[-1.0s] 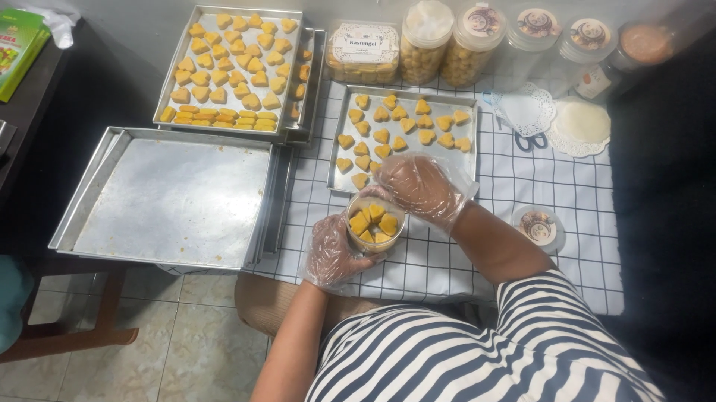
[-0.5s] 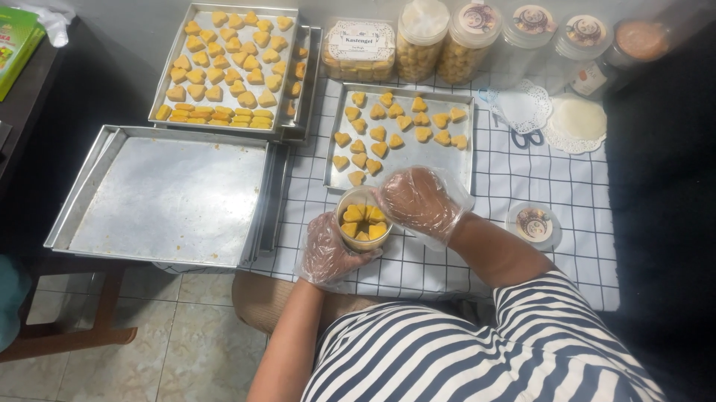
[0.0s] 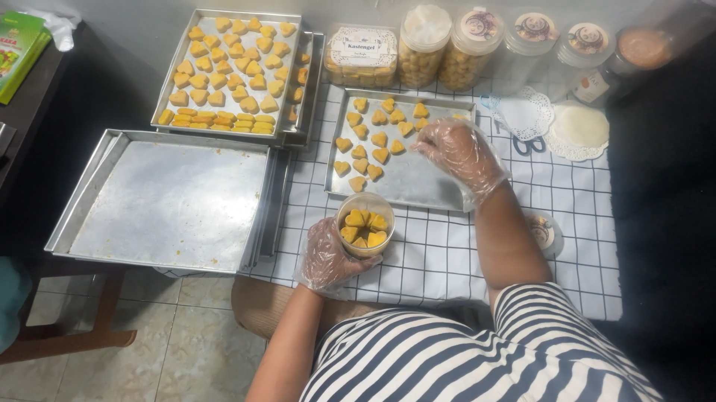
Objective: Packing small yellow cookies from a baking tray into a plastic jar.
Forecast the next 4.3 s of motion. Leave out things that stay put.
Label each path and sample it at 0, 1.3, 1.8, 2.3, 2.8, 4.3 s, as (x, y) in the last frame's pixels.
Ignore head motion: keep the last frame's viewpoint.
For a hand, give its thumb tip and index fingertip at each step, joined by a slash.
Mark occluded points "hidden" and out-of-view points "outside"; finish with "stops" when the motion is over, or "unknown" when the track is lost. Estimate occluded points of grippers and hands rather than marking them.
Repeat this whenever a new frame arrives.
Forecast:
yellow heart-shaped cookie: (397, 147) (405, 163) hidden hidden hidden hidden
right hand: (417, 144)/(422, 147) (401, 167)/(395, 158) (369, 196)/(355, 198) (362, 229)/(358, 229) (339, 226)/(338, 227) (470, 144)/(465, 144)

